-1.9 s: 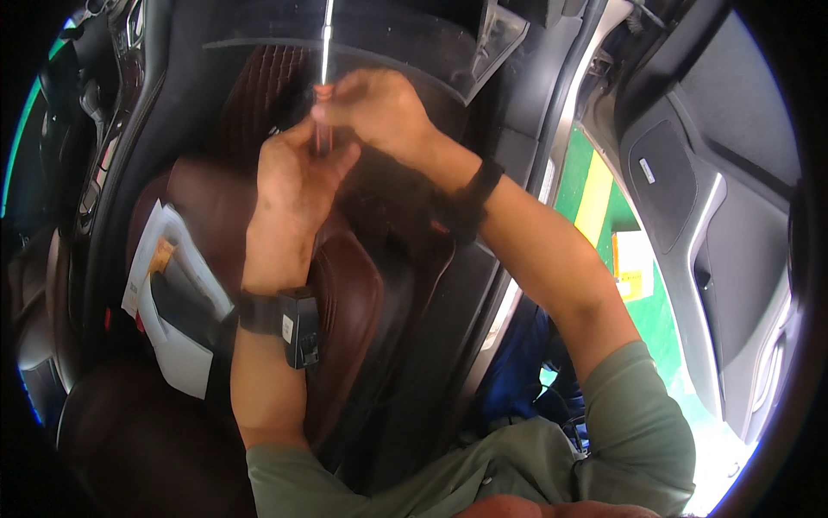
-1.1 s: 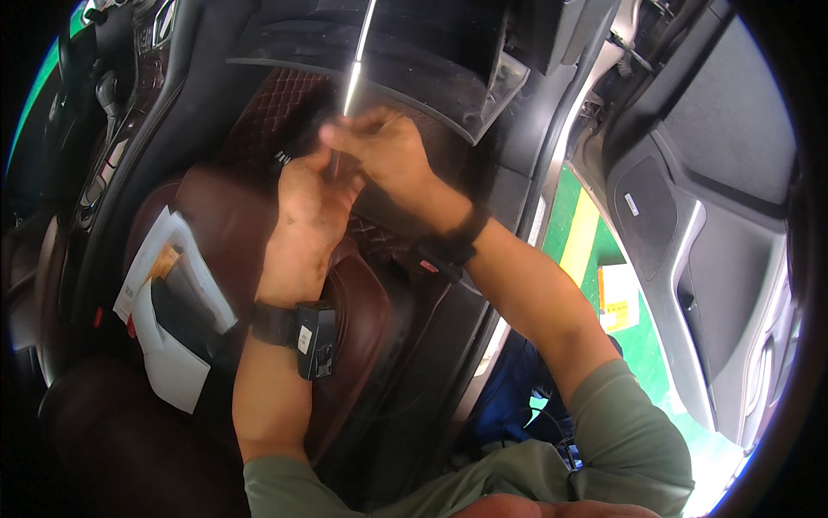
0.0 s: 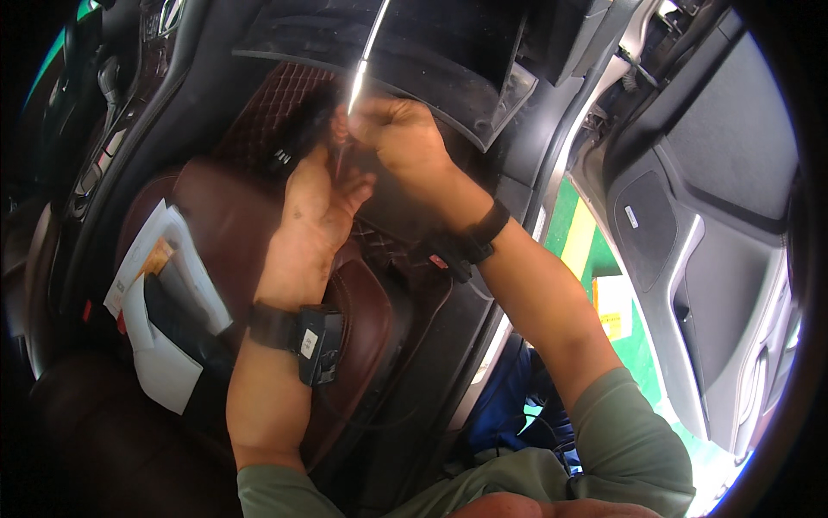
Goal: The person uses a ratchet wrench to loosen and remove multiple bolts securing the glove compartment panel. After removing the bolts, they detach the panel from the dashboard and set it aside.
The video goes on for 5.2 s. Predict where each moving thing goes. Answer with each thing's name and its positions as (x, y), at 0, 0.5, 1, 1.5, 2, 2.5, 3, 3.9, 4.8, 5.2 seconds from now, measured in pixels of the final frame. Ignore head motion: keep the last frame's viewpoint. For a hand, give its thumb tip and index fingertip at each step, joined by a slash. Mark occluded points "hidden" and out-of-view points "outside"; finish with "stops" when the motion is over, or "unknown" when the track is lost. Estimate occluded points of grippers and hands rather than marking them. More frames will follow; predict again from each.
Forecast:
socket driver with long steel extension: (362, 67) (369, 71) (371, 64) (371, 71) (382, 66) (343, 87) (261, 100) (242, 79) (178, 47) (243, 59)
left hand: (328, 138)/(348, 142) (341, 124)/(353, 133) (364, 134)/(370, 142) (369, 130)/(367, 137) (365, 127)/(380, 147) (350, 162)/(352, 168) (318, 146)/(321, 143) (262, 101)/(273, 93) (205, 48)/(213, 41) (252, 72)/(262, 84)
right hand: (344, 117)/(336, 115) (352, 98)/(347, 110) (353, 65)/(349, 83) (365, 25)/(361, 37) outside outside (429, 197)/(431, 191) (456, 234)/(450, 232) (451, 231)/(448, 227) (458, 226)/(459, 224)

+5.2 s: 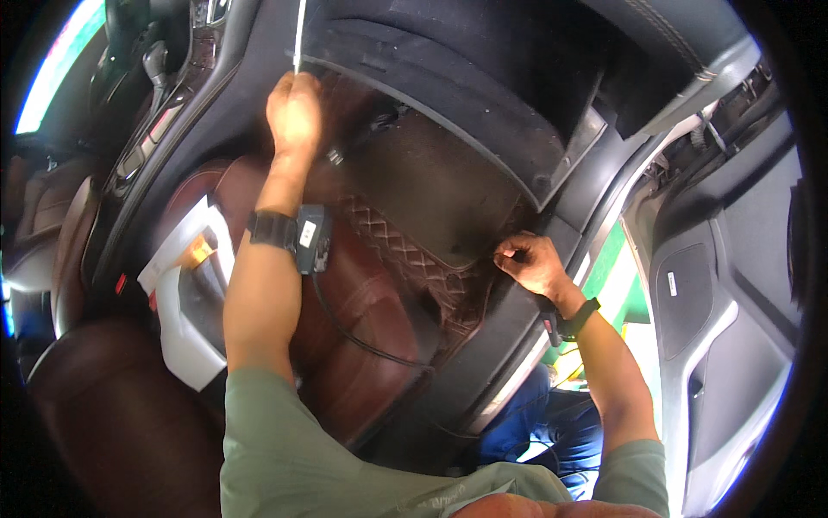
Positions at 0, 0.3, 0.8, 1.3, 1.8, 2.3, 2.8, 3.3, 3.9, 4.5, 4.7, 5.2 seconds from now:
socket driver with long steel extension: (298, 58) (318, 46) (320, 46) (320, 38) (320, 38) (314, 37) (316, 35) (320, 36) (320, 36) (325, 36) (323, 38) (316, 39)
left hand: (307, 73)/(318, 86) (320, 58)/(330, 77) (316, 58)/(328, 70) (316, 51)/(327, 66) (316, 57)/(317, 63) (312, 53)/(307, 54) (294, 52)/(294, 60) (279, 92)/(299, 88) (281, 100)/(300, 88) (290, 99)/(308, 88) (293, 103)/(312, 91) (291, 101)/(304, 97)
right hand: (501, 258)/(503, 256) (436, 217)/(441, 209) (310, 109)/(307, 88) (309, 103)/(304, 86) (316, 105)/(302, 82) (306, 120)/(294, 109) (304, 114)/(295, 103) (290, 103)/(292, 96) (286, 95)/(296, 89) (296, 98)/(302, 97) (296, 95)/(297, 89) (295, 89)/(299, 84)

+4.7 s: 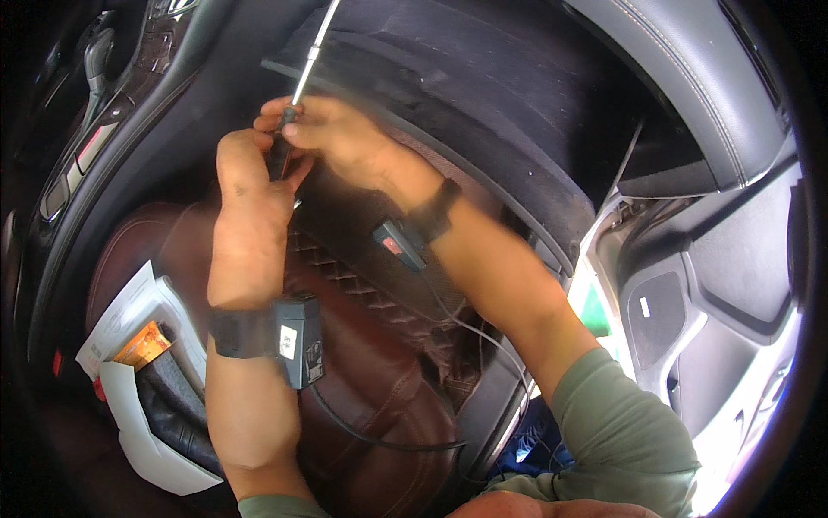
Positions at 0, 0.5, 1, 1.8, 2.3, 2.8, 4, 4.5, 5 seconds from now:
socket driver with long steel extension: (313, 54) (299, 54) (298, 53) (290, 50) (285, 50) stops
left hand: (261, 135)/(284, 122) (256, 132)/(272, 128) (258, 123)/(272, 120) (237, 130)/(253, 130) (233, 124)/(251, 129) (223, 122)/(244, 124) (217, 125)/(235, 121) (214, 130)/(236, 127) (208, 130)/(228, 129)
right hand: (275, 126)/(272, 118) (271, 117)/(270, 111) (263, 114)/(275, 117) (251, 110)/(245, 108) (258, 107)/(252, 105) (248, 115)/(250, 113) (239, 107)/(242, 109) stops

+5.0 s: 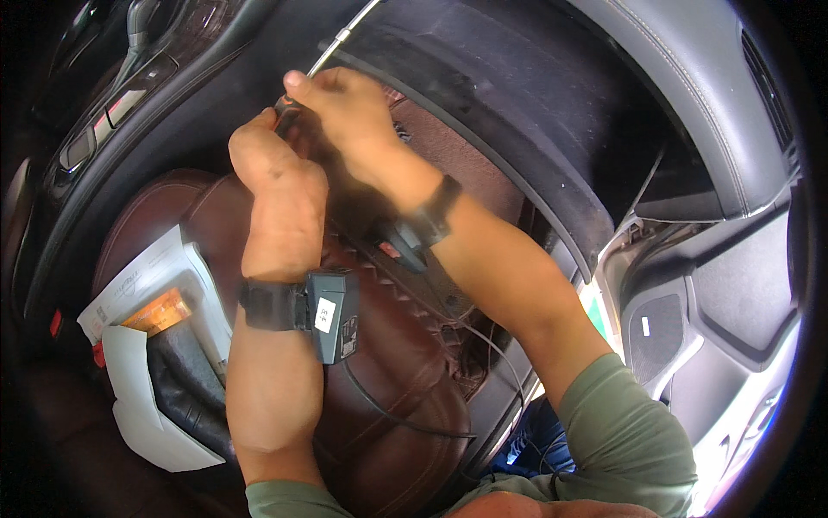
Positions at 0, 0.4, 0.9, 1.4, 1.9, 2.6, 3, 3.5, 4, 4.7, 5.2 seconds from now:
socket driver with long steel extension: (342, 36) (332, 35) (325, 38) (336, 43) (361, 50) (367, 51) (350, 50) (379, 58) (356, 73) (377, 75) (347, 79)
left hand: (254, 104)/(275, 105) (246, 102)/(267, 97) (246, 107)/(262, 108) (292, 87)/(291, 99) (349, 80)/(337, 100) (355, 83)/(345, 89) (350, 88)/(339, 91) (364, 84)/(371, 99) (354, 81)/(346, 119) (359, 80)/(353, 120) (340, 81)/(337, 121)
right hand: (290, 81)/(294, 91) (283, 78)/(285, 85) (293, 66)/(295, 85) (343, 25)/(330, 33) (365, 8)/(361, 20) outside outside outside outside outside outside

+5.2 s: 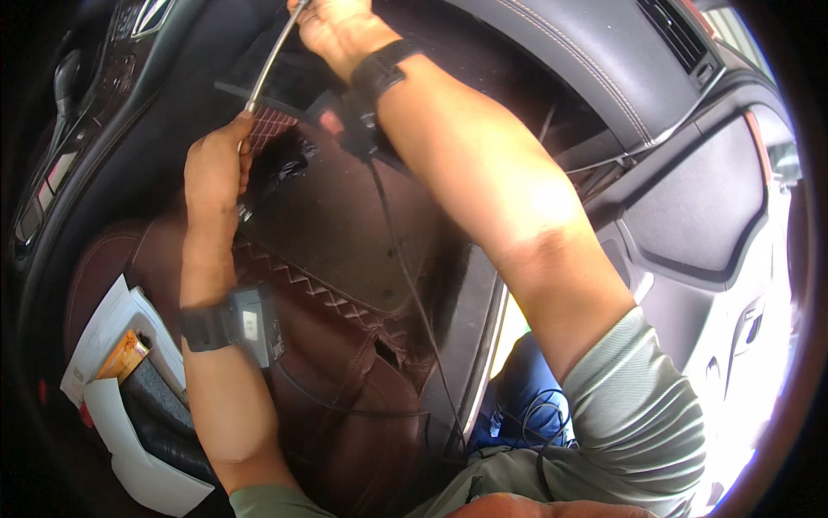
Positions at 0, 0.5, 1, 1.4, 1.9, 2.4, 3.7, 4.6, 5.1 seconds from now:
socket driver with long steel extension: (250, 106) (251, 103) (250, 102) (252, 104) (239, 102) (269, 110) (292, 119) (326, 161) (304, 160)
dark gray glove compartment door: (304, 91) (304, 91) (304, 91) (304, 91) (304, 91) hidden (396, 144) (598, 121) (598, 121)
left hand: (242, 110)/(244, 148) (248, 109)/(247, 146) (245, 107)/(247, 146) (244, 112)/(246, 149) (233, 112)/(232, 149) (258, 120)/(248, 157) (294, 124)/(262, 177) (326, 163)/(298, 200) (318, 182)/(290, 211)
right hand: outside outside outside outside outside outside/(317, 4) (460, 223)/(449, 225) (467, 235)/(464, 230) (468, 239)/(465, 237)

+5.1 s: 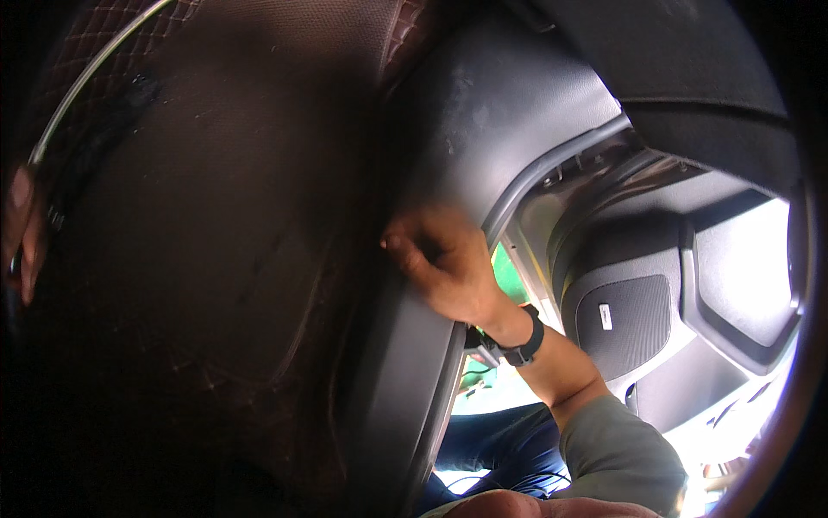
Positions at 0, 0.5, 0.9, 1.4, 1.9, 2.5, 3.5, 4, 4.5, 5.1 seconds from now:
socket driver with long steel extension: (45, 136) (61, 175) (75, 200) (70, 178) (72, 193) (73, 211) (103, 204) (122, 210) (148, 215) (115, 243)
right hand: (400, 242)/(395, 235) (435, 236)/(421, 238) (475, 229)/(451, 237) (464, 223)/(442, 230) (471, 212)/(446, 212) (492, 103)/(441, 78) outside outside unknown

